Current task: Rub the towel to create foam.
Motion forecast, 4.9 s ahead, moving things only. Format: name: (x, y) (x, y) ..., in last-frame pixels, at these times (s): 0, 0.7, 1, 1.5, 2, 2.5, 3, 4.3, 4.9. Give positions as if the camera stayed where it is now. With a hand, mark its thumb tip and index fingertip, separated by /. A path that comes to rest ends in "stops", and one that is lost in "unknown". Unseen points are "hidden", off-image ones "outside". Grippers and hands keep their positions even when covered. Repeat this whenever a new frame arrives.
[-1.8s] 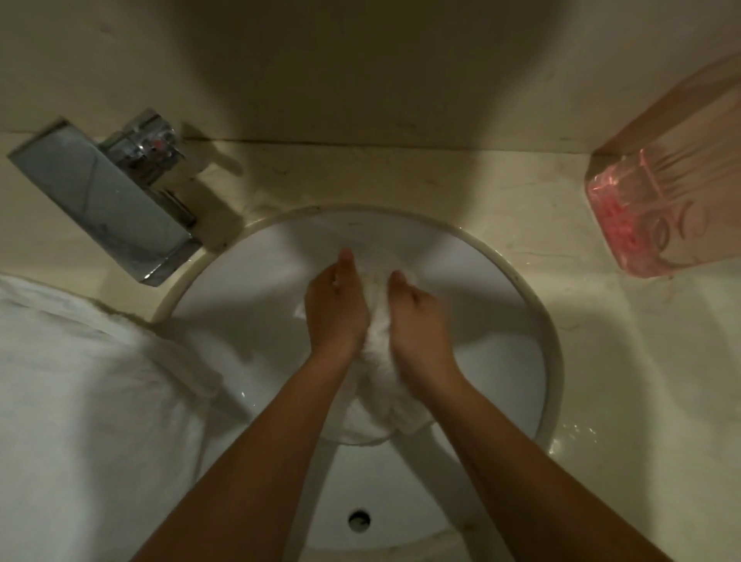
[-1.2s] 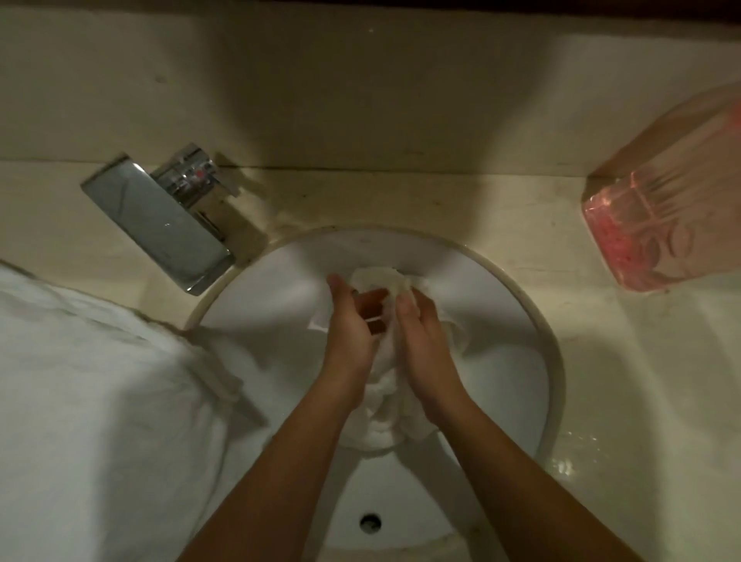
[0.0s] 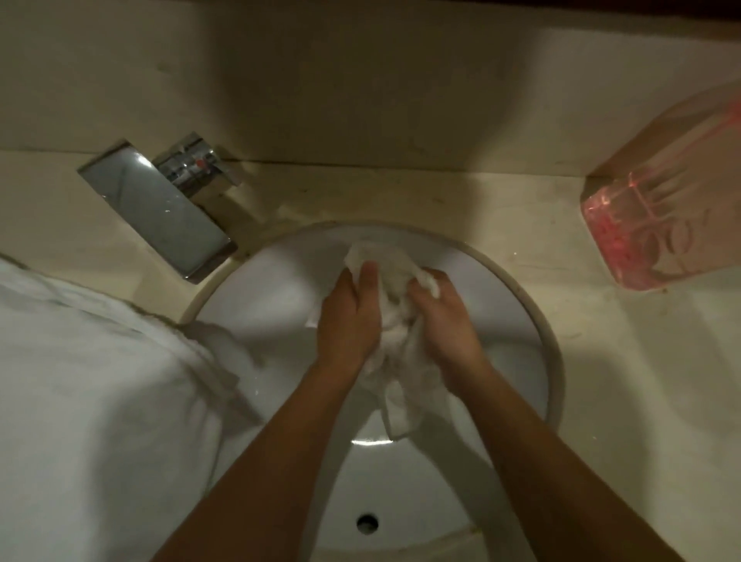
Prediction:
wet white towel: (397, 336) (403, 339) (411, 344) (425, 339) (398, 345) (403, 347) (406, 352) (405, 343) (413, 323)
left hand: (365, 253)/(367, 267) (362, 249)/(395, 286) (388, 261)/(409, 291) (382, 276)/(389, 296) (360, 259)/(377, 291) (364, 257)/(397, 297) (361, 241)/(383, 290) (376, 270)/(352, 276) (405, 264)/(408, 275)
right hand: (415, 280)/(409, 273) (424, 269)/(400, 287) (426, 260)/(407, 283) (468, 274)/(426, 278) (424, 278)/(405, 284) (430, 276)/(402, 293) (440, 291)/(407, 305) (435, 278)/(426, 280) (437, 282)/(424, 282)

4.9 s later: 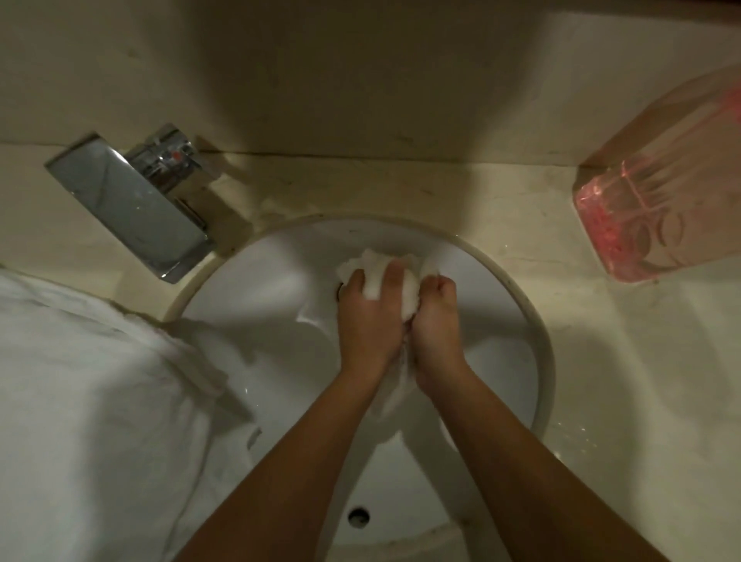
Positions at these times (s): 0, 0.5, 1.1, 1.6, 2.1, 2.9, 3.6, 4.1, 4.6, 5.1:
wet white towel: (403, 319) (392, 325) (394, 328) (392, 316) (396, 316) (384, 345) (386, 349) (379, 337) (406, 336) (380, 327)
left hand: (394, 258)/(397, 269) (340, 247)/(335, 268) (370, 299)/(333, 287) (370, 288)/(362, 290) (374, 272)/(388, 295) (321, 275)/(321, 307) (356, 260)/(356, 274) (354, 251)/(366, 270) (401, 265)/(415, 295) (359, 222)/(373, 257)
right hand: (427, 276)/(414, 276) (448, 281)/(440, 280) (410, 324)/(417, 308) (416, 282)/(397, 296) (420, 290)/(406, 288) (431, 307)/(434, 328) (414, 286)/(412, 276) (405, 267)/(397, 271) (439, 243)/(419, 246) (422, 254)/(396, 267)

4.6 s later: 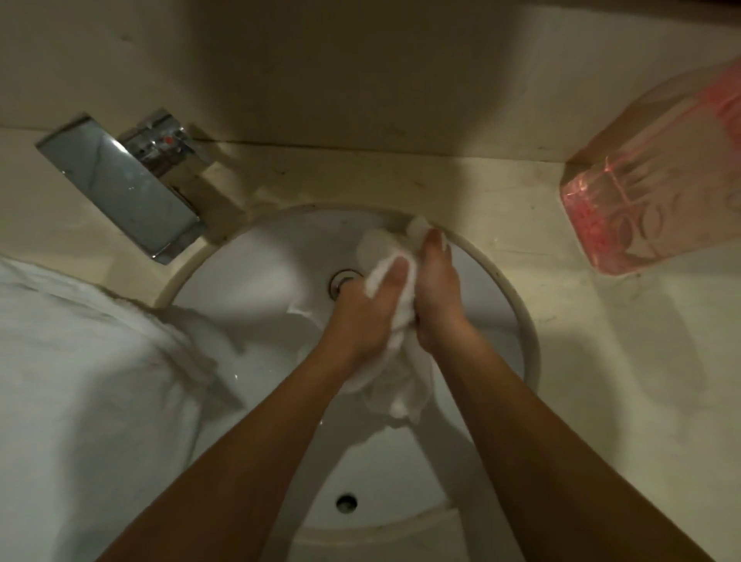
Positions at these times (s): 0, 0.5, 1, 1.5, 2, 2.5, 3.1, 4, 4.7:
wet white towel: (396, 324) (369, 314) (376, 317) (379, 318) (383, 313) (377, 321) (398, 325) (423, 296) (370, 333)
left hand: (392, 254)/(406, 283) (351, 211)/(365, 247) (369, 298)/(323, 280) (314, 269)/(319, 259) (363, 264)/(378, 277) (349, 242)/(367, 260) (376, 261)/(400, 287) (418, 242)/(380, 263) (314, 293)/(308, 295)
right hand: (430, 233)/(410, 238) (412, 243)/(387, 258) (390, 288)/(420, 298) (413, 298)/(414, 289) (415, 263)/(377, 283) (407, 262)/(378, 274) (451, 254)/(415, 274) (509, 261)/(461, 254) (439, 292)/(445, 302)

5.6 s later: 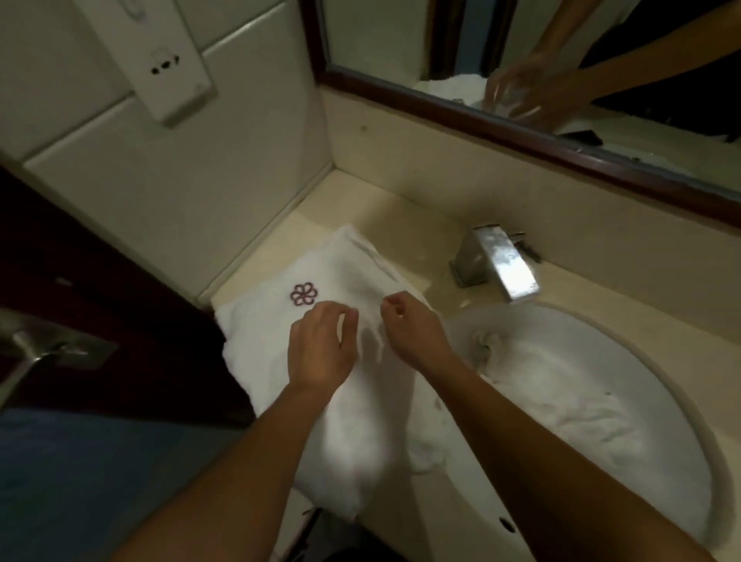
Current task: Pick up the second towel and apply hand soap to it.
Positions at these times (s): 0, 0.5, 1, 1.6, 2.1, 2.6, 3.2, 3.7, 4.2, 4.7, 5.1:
white towel with red flower emblem: (353, 371) (353, 371) (337, 370) (358, 372) (392, 369) (388, 385) (388, 398) (388, 389) (578, 313) outside outside
left hand: (348, 309)/(348, 317) (259, 311)/(236, 300) (279, 303)/(267, 290) (314, 247)/(321, 277) (404, 226)/(399, 253) (364, 359)/(359, 367) (349, 379)/(351, 397) (394, 196)/(415, 240) (696, 14)/(596, 128) outside outside
right hand: (386, 302)/(383, 304) (327, 279)/(348, 257) (343, 270)/(346, 270) (396, 259)/(393, 263) (467, 270)/(462, 275) (397, 373)/(400, 356) (391, 358)/(391, 360) (405, 344)/(422, 315) outside outside outside

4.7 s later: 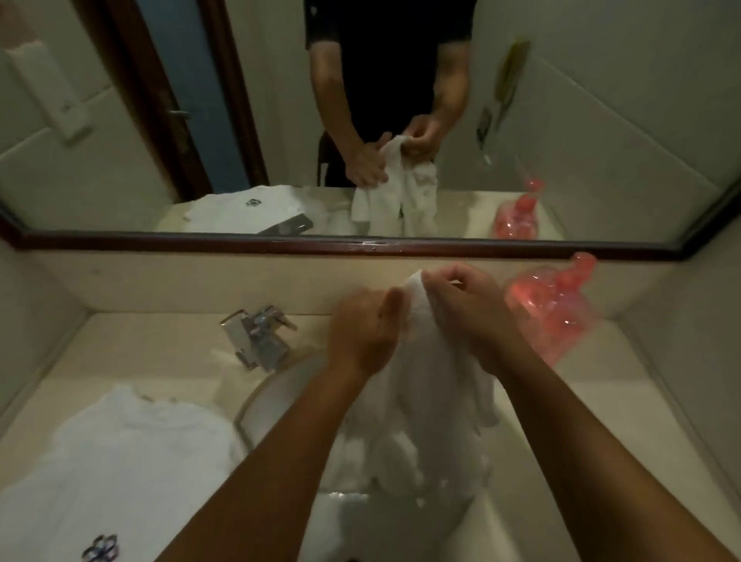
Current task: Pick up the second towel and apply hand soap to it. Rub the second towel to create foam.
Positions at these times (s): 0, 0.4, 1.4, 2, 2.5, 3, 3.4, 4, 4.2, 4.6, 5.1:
white towel with red flower emblem: (434, 388) (471, 363) (544, 339) (532, 355) (421, 321) (383, 393) (393, 393) (377, 368) (376, 365) (399, 364) (391, 368)
left hand: (397, 282)/(394, 321) (462, 263)/(466, 316) (543, 239)/(561, 268) (523, 254)/(514, 292) (370, 295)/(411, 320) (355, 299)/(369, 326) (375, 298)/(402, 331) (348, 269)/(382, 309) (340, 280)/(385, 306) (360, 308)/(391, 331) (385, 304)/(381, 304)
right hand: (426, 269)/(425, 286) (500, 303)/(504, 322) (578, 254)/(580, 279) (571, 301)/(556, 319) (436, 231)/(421, 238) (395, 320)/(376, 328) (412, 314)/(385, 323) (393, 323)/(385, 345) (410, 319)/(393, 333) (404, 320)/(398, 305) (417, 300)/(389, 313)

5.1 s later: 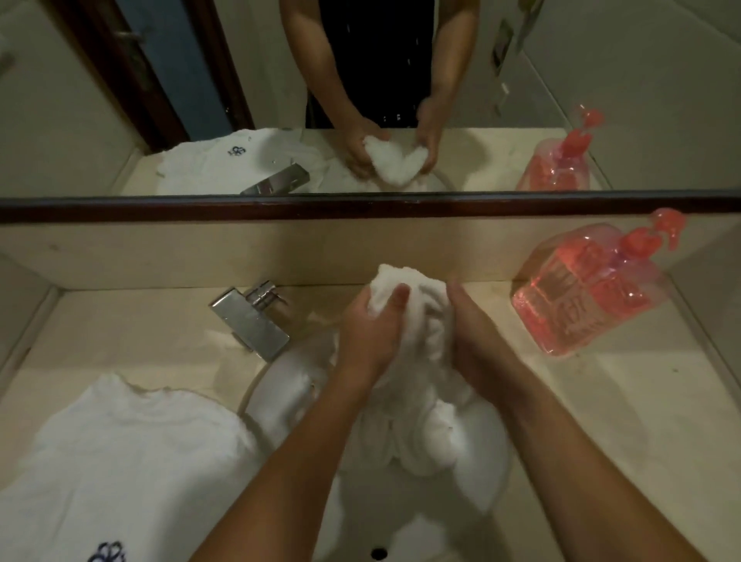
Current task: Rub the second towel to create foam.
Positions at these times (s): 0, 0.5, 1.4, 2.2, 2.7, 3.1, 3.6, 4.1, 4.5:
white towel with red flower emblem: (415, 359) (414, 364) (408, 366) (402, 383) (411, 386) (411, 376) (407, 398) (393, 404) (403, 401)
left hand: (405, 282)/(400, 282) (395, 263)/(413, 289) (380, 288)/(377, 303) (383, 289)/(404, 305) (389, 296)/(411, 320) (352, 313)/(350, 326) (391, 376)/(379, 376) (382, 353)/(382, 363) (384, 349)/(399, 365)
right hand: (444, 275)/(408, 290) (437, 296)/(409, 290) (441, 331)/(423, 310) (424, 310)/(396, 314) (431, 311)/(402, 325) (460, 312)/(435, 323) (436, 361)/(428, 356) (397, 363)/(390, 372) (415, 350)/(406, 361)

